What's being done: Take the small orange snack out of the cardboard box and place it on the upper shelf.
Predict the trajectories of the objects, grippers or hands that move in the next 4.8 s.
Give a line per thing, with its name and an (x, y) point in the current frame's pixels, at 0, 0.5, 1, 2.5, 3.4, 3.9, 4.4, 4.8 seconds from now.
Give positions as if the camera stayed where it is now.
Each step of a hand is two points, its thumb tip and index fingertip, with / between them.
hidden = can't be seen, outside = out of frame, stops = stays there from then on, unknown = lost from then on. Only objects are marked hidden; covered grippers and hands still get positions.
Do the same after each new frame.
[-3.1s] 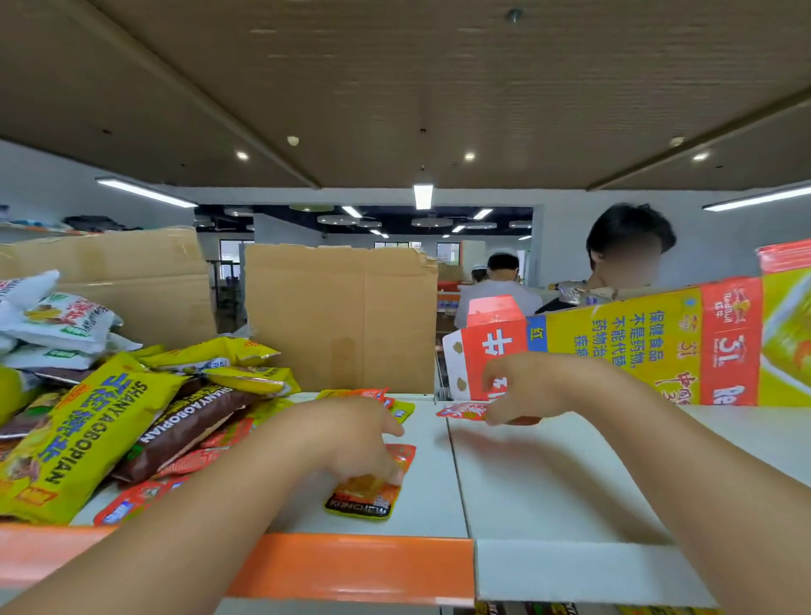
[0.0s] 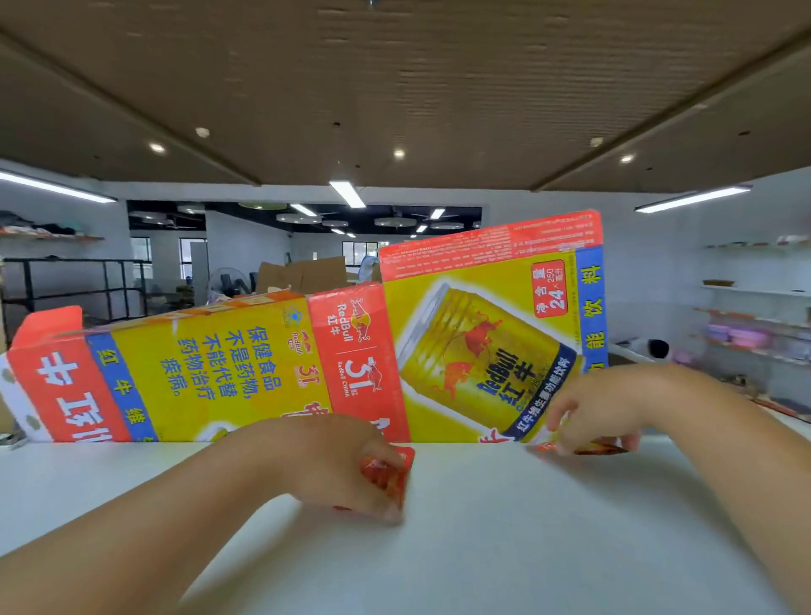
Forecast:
orange-red cartoon snack packet: hidden hidden (391, 473) (410, 471) (413, 471) (420, 470) stops
orange KONCHEW snack packet: (580, 446) (592, 477) (681, 474) (662, 480) (650, 467) stops
right hand: (559, 452)/(556, 438) (567, 490)/(586, 476) (658, 483)/(660, 456) (635, 486)/(639, 452) (577, 426)/(570, 397) (489, 338)/(483, 320) outside outside

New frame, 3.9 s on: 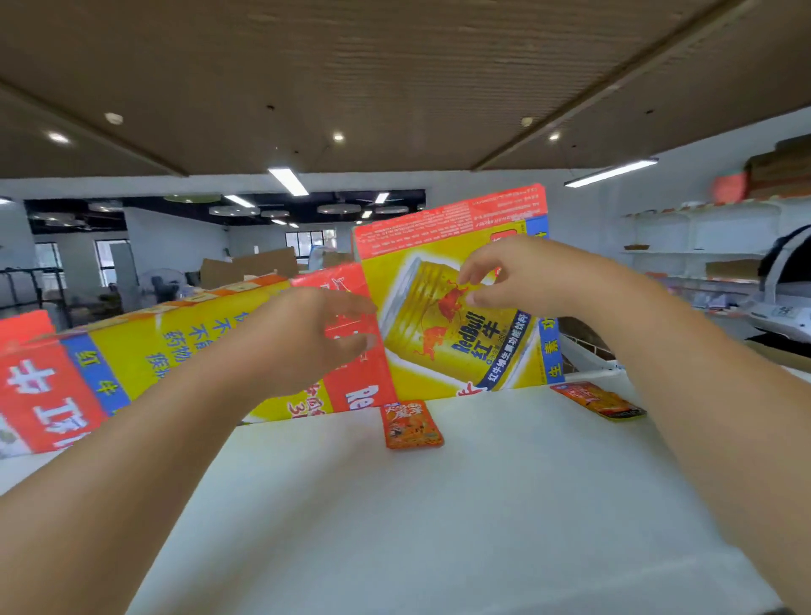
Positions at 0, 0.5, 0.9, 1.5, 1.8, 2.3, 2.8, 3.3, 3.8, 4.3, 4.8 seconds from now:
orange KONCHEW snack packet: hidden outside outside outside outside outside outside outside outside outside (146, 457)
left hand: (374, 337)/(380, 306) outside outside outside outside outside outside outside outside outside outside
right hand: (461, 298)/(453, 284) outside outside outside outside outside outside outside outside outside (97, 458)/(126, 422)

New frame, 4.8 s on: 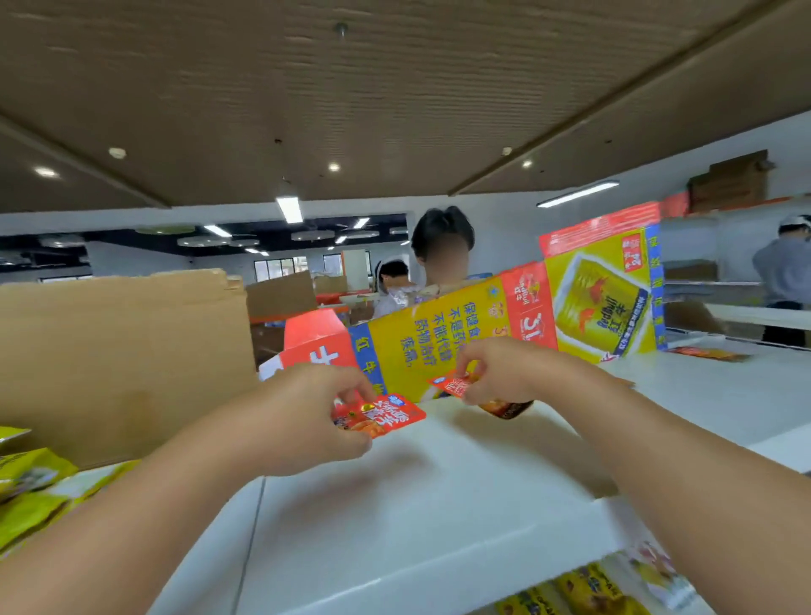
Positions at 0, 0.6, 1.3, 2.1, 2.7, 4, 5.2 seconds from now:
orange-red cartoon snack packet: (595, 378) (595, 378) (595, 378) (595, 378) (595, 378) (595, 378) (613, 376)
orange-red cartoon snack packet: (374, 416) (532, 389) (553, 393) (567, 384) (541, 396) (551, 390) (560, 394)
orange KONCHEW snack packet: (484, 396) (665, 344) (670, 363) (676, 360) (681, 361) (689, 358) (694, 357)
left hand: (371, 442)/(376, 406) (587, 369)/(544, 376) (593, 391)/(573, 379) (631, 371)/(571, 375) (581, 379)/(537, 386) (583, 375)/(570, 364) (631, 393)/(617, 376)
right hand: (459, 397)/(454, 376) (650, 347)/(644, 341) (654, 367)/(642, 354) (675, 332)/(684, 332) (668, 363)/(663, 350) (658, 343)/(657, 338) (656, 345)/(652, 343)

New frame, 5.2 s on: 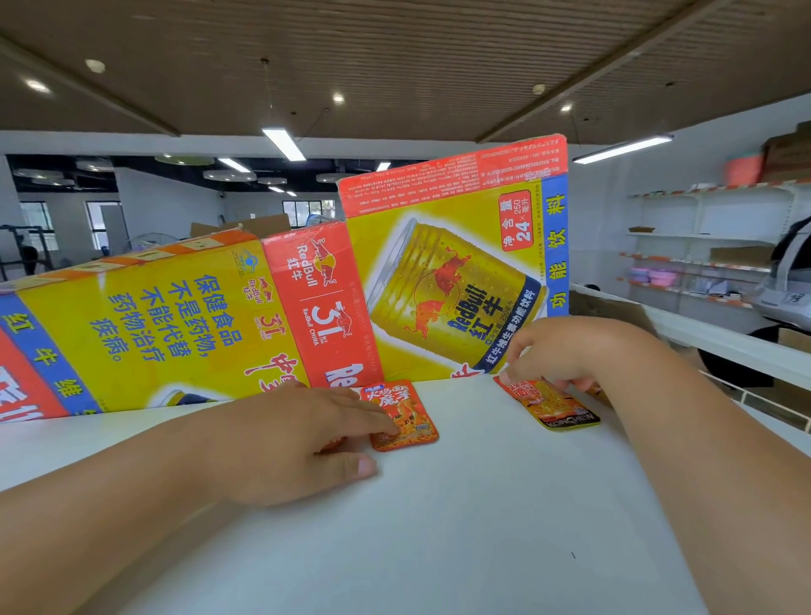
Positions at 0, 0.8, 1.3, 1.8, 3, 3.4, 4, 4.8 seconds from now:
orange KONCHEW snack packet: (547, 402) (516, 394) stops
left hand: (378, 460)/(402, 418) (300, 363)/(321, 315) outside unknown
right hand: (501, 372)/(513, 364) (415, 357)/(427, 333) outside unknown

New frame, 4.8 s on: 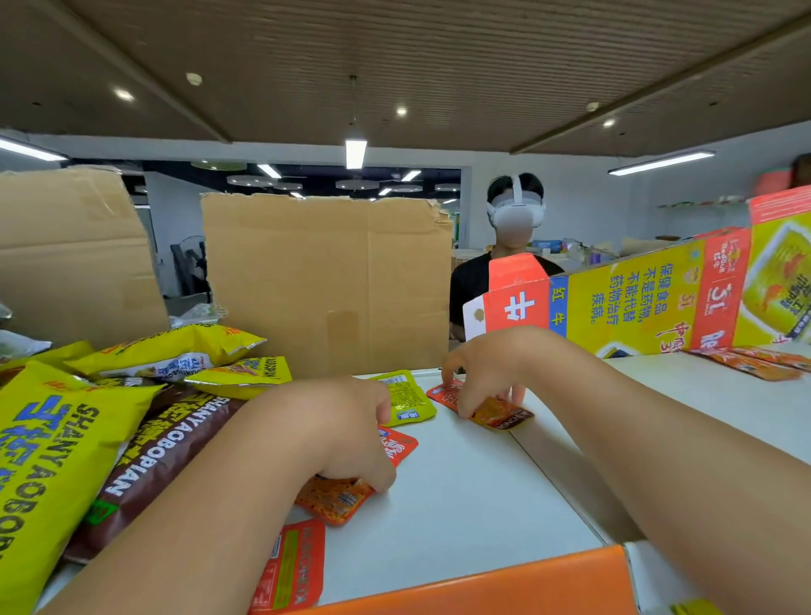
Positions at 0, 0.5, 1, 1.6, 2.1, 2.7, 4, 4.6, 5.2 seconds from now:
orange-red cartoon snack packet: (776, 359) (776, 359) (776, 359) (776, 359) (776, 359) (776, 359) outside outside outside
orange-red cartoon snack packet: (357, 476) (438, 413) (659, 373) (682, 378) (666, 378) (682, 373) (690, 366) stops
orange KONCHEW snack packet: (480, 404) (539, 362) outside outside (807, 335) outside outside outside outside
left hand: (393, 475)/(392, 420) (480, 428)/(489, 374) (720, 381)/(706, 348) (739, 370)/(694, 355) (717, 376)/(680, 369) (732, 364)/(694, 347) outside/(790, 357) outside/(793, 352) outside
right hand: (463, 412)/(448, 383) (529, 360)/(520, 347) outside/(809, 338) outside outside/(809, 326) outside outside outside outside

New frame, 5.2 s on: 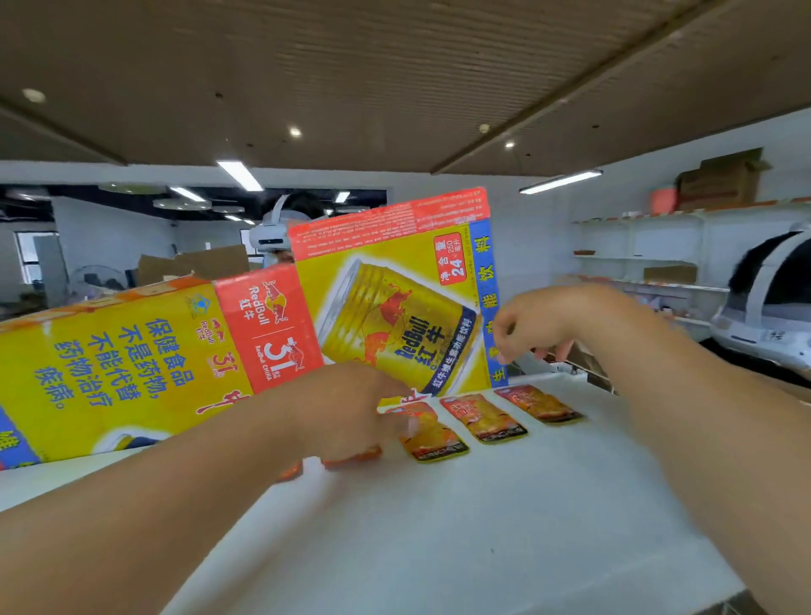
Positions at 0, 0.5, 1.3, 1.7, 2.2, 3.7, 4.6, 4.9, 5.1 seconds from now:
orange KONCHEW snack packet: (428, 431) (442, 429) (449, 423) (451, 421) (450, 421) (439, 419) (439, 419) hidden hidden
left hand: (418, 419)/(413, 389) (448, 438)/(429, 427) (458, 428)/(428, 420) (461, 425)/(431, 419) (459, 423)/(434, 414) (459, 398)/(434, 373) (247, 394)/(250, 338) outside unknown
right hand: (501, 363)/(512, 355) (495, 397)/(479, 376) (480, 417)/(464, 396) (525, 413)/(508, 390) (524, 401)/(512, 383) (493, 380)/(486, 363) (350, 349)/(343, 318) outside outside

